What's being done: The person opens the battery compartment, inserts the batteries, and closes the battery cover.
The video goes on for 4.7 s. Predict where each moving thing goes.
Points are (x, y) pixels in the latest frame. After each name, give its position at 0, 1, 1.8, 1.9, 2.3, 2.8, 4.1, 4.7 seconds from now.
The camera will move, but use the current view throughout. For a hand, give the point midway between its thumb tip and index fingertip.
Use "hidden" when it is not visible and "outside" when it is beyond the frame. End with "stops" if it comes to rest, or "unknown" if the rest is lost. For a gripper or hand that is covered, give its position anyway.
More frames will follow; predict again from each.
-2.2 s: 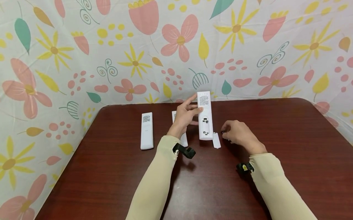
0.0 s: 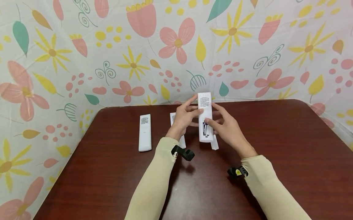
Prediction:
blue and silver battery: hidden hidden hidden hidden (236, 132) (234, 131) (209, 125) (207, 124)
right hand: (215, 111) (215, 112) (218, 110) (221, 110) (238, 118) (241, 130) (214, 126) (213, 126)

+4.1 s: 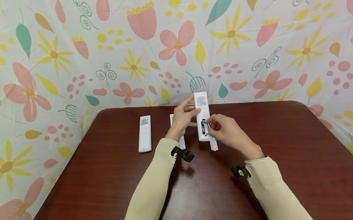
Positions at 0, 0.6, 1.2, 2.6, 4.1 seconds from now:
white battery cover: (213, 144) (213, 144) (213, 144) (213, 144) (217, 133)
right hand: (214, 127) (212, 126) (212, 132) (213, 120) (221, 129)

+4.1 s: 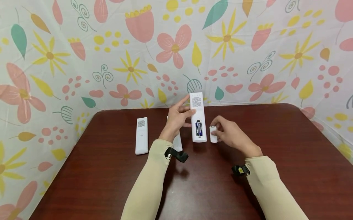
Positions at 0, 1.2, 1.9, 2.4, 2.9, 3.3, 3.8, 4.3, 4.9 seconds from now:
white remote control: (198, 117) (199, 118) (199, 118) (201, 118) (202, 119) (203, 120) (202, 121) (207, 126) (209, 130)
white battery cover: (213, 134) (202, 129) (201, 130) (202, 131) (203, 131) (203, 132) (202, 133) (207, 138) (209, 141)
left hand: (198, 102) (200, 102) (200, 102) (201, 102) (202, 103) (203, 104) (204, 105) (210, 113) (213, 120)
right hand: (217, 130) (207, 124) (207, 125) (211, 114) (211, 115) (211, 115) (211, 116) (214, 121) (217, 127)

